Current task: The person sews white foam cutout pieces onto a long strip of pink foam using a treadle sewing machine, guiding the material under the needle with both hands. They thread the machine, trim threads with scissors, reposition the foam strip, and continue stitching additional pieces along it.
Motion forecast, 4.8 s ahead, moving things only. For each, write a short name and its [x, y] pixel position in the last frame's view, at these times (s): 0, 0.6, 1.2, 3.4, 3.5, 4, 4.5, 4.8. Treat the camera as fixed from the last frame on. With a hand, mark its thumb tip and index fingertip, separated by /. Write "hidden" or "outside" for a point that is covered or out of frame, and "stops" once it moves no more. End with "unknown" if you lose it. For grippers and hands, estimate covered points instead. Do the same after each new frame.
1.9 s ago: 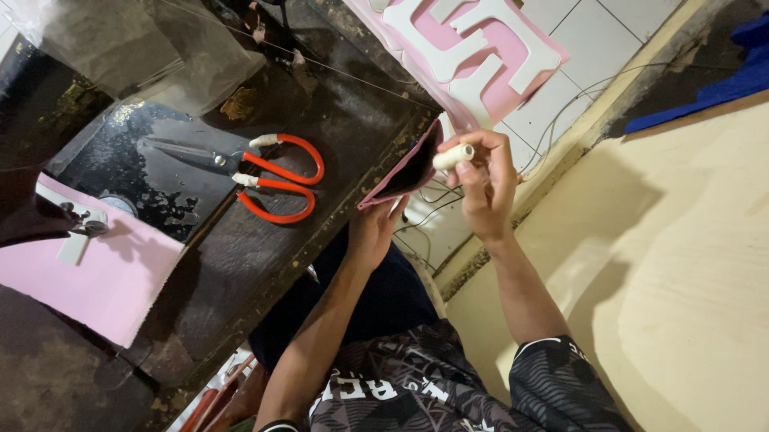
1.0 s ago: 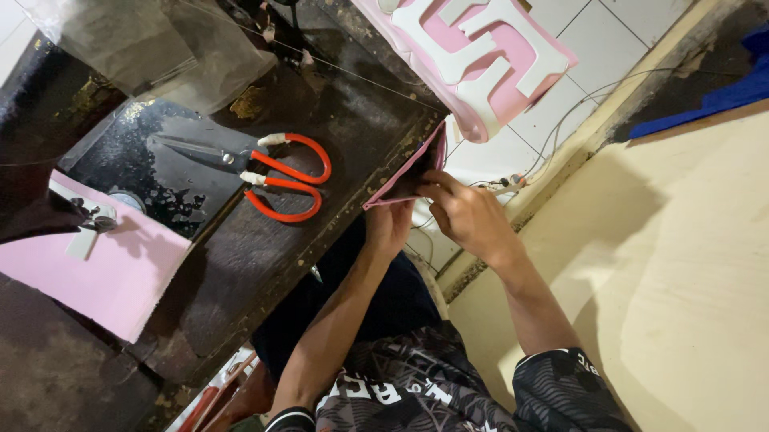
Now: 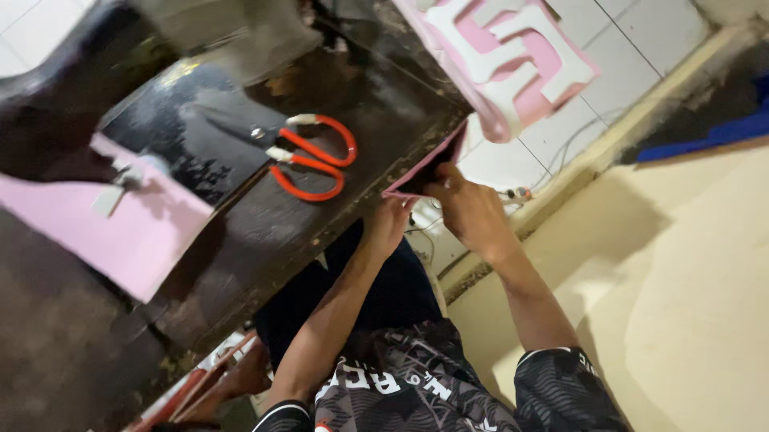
small cream thread spool: hidden [265, 303] [155, 392] hidden hidden outside [196, 290] [273, 196]
small red-handled tool: hidden hidden hidden hidden hidden outside outside [108, 279]
pink pouch: [430, 166] [439, 142] stops
left hand: [401, 182]/[401, 181] [254, 343]/[247, 309] [156, 407]/[167, 393] [155, 369]/[160, 364] [141, 384]/[147, 378] outside [54, 378]/[60, 347] [208, 232]/[196, 220]
right hand: [448, 201]/[424, 188] [220, 348]/[220, 338] outside outside outside outside [154, 333]/[132, 330] [225, 223]/[220, 208]

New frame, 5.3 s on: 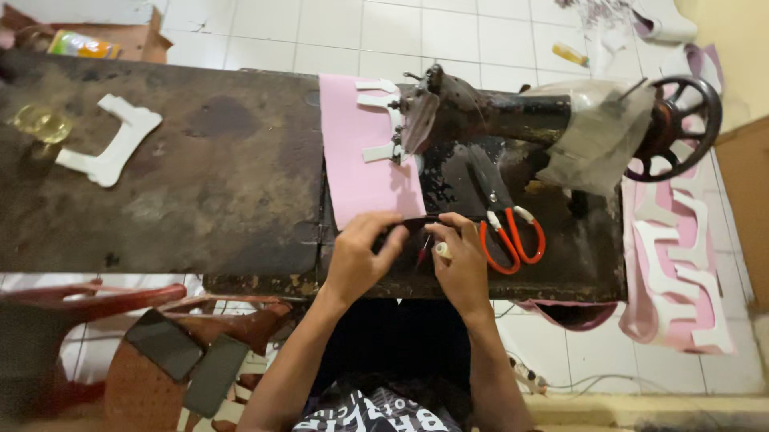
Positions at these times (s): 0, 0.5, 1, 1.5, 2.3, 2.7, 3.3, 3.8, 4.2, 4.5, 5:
orange-handled scissors: [501, 216] [501, 216] [501, 216] [501, 216] [501, 216] [501, 216] [501, 216] [495, 217] [442, 249] [389, 260] [374, 247]
long pink foam strip with white cutouts: [367, 154] [367, 154] [367, 154] [367, 154] [365, 141] [359, 134] [332, 108] [339, 108] [339, 111] [344, 112] [324, 86]
small cream thread spool: [443, 251] [434, 244] [443, 250] [433, 239] [431, 222] stops
black sewing machine handwheel: [670, 128] [670, 128] [670, 128] [670, 128] [670, 128] [670, 128] [673, 128] [655, 130] stops
left hand: [406, 237]/[397, 219] [422, 257]/[428, 233] [423, 243]/[438, 223] [366, 190]/[351, 168] [355, 121]/[344, 120] [353, 110]/[337, 103] [315, 73]/[306, 63] [302, 93]/[290, 72] [322, 126]/[318, 112] [338, 136]/[335, 121] [317, 95]/[314, 97]
right hand: [436, 245]/[431, 227] [433, 244]/[432, 225] [431, 239]/[447, 219] [408, 250]/[439, 215] [454, 167]/[438, 147] [683, 91]/[704, 101] [669, 149]/[691, 158] [496, 229]/[510, 205] [445, 262]/[430, 235] [428, 255]/[376, 235] [410, 235]/[359, 227]

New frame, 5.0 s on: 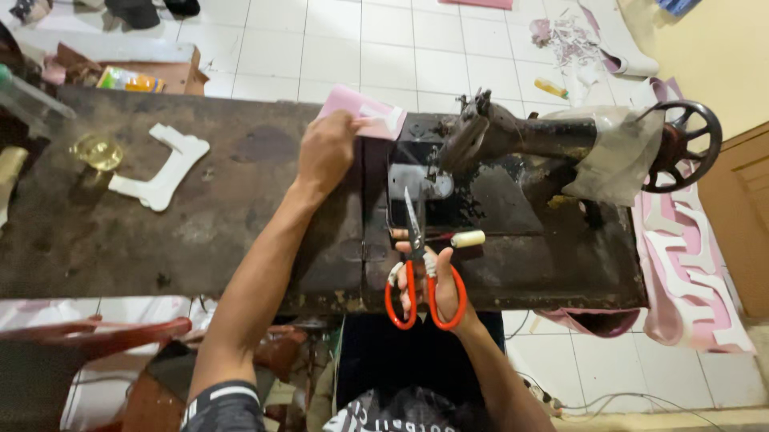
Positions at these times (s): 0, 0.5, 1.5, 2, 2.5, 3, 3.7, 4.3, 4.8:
orange-handled scissors: [419, 263] [398, 203] [390, 228] [432, 256] [531, 225] stops
long pink foam strip with white cutouts: [363, 116] [360, 114] [335, 104] [330, 111] [309, 146] [304, 184] [311, 202] [290, 231] [279, 212]
left hand: [356, 124]/[351, 126] [348, 120]/[342, 123] [318, 105]/[315, 110] [310, 105]/[306, 111] [300, 188]/[285, 189] [322, 261]/[307, 258] [326, 301]/[316, 303] [308, 331]/[302, 328] [405, 256]/[398, 244]
right hand: [454, 250]/[398, 246] [430, 189]/[378, 193] [403, 217]/[371, 215] [416, 261]/[428, 226] [527, 233]/[546, 217] [491, 248]/[498, 243] [354, 302]/[353, 286] [331, 342]/[336, 333] [461, 255]/[470, 241]

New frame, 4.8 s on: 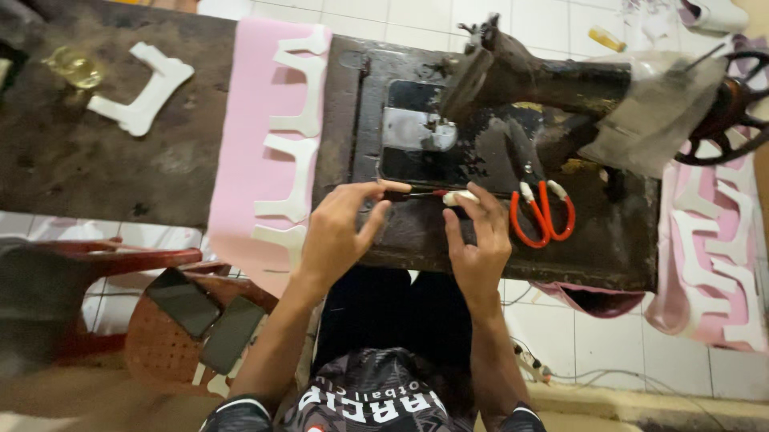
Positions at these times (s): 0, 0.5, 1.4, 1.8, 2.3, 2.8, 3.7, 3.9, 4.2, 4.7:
long pink foam strip with white cutouts: [267, 156] [267, 156] [267, 156] [267, 156] [267, 156] [267, 156] [299, 164] [301, 167] [302, 162] [299, 153]
small cream thread spool: [459, 198] [444, 210] [477, 233] [740, 266] [668, 235] [659, 230] stops
left hand: [382, 208]/[376, 194] [437, 207]/[441, 196] [486, 227]/[496, 215] [619, 248]/[637, 227] [625, 252]/[642, 231] [492, 230]/[498, 219] [323, 180]/[309, 155] stops
right hand: [446, 212]/[457, 198] [451, 220]/[452, 192] [478, 251]/[491, 221] [721, 263]/[750, 250] [669, 242]/[696, 227] [550, 219]/[563, 205] [354, 285]/[357, 265] [359, 297]/[364, 273] [354, 315]/[370, 276] [350, 296]/[369, 257]

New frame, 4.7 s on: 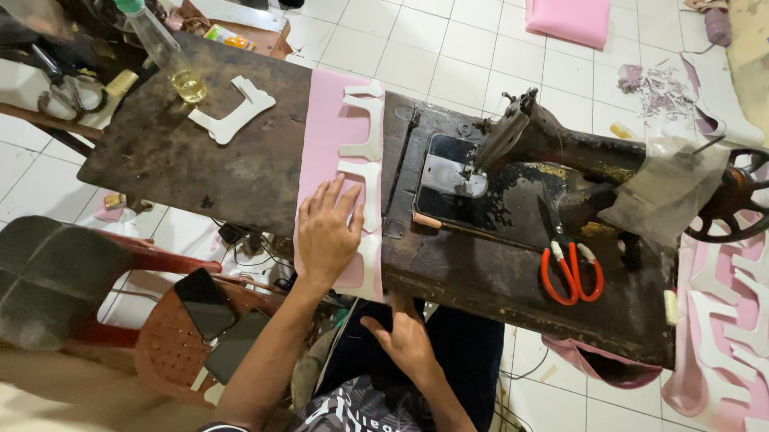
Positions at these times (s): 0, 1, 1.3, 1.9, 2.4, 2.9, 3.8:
long pink foam strip with white cutouts: [342, 186] [373, 235] [392, 245] [591, 222] [504, 193] [428, 269] [432, 299]
left hand: [359, 208]/[356, 186] [383, 312]/[405, 295] [459, 351]/[438, 333] [526, 219]/[529, 198] [438, 142]/[436, 122] [410, 199]/[387, 158] [432, 233]/[407, 224]
right hand: [365, 322]/[388, 289] [416, 388]/[396, 373] [488, 249]/[440, 243] [484, 345]/[451, 360] [527, 307]/[496, 301] [463, 349]/[451, 343] [528, 297]/[522, 289]

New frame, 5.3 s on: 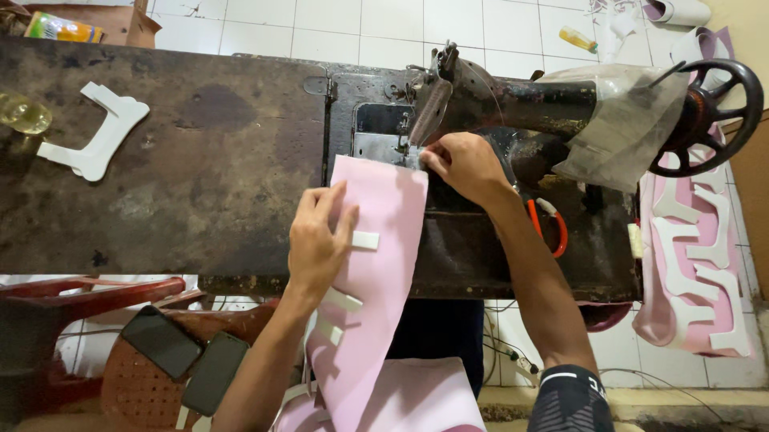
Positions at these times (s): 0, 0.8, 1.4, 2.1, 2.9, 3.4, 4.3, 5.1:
white U-shaped foam cutout: [108, 136] [108, 136] [108, 136] [108, 136] [386, 206] [405, 207] [407, 193] [406, 197]
left hand: [355, 209]/[344, 183] [354, 221]/[359, 207] [349, 183]/[351, 158] [152, 134]/[111, 119] [387, 209]/[378, 192] [387, 189]/[398, 170] [390, 171]/[389, 163] [386, 176]/[394, 167]
right hand: [421, 160]/[432, 153] [424, 173]/[430, 162] [433, 158]/[443, 141] [387, 241]/[386, 194] [405, 243]/[407, 192] [413, 228]/[418, 190] [404, 239]/[415, 191] [404, 239]/[415, 197]

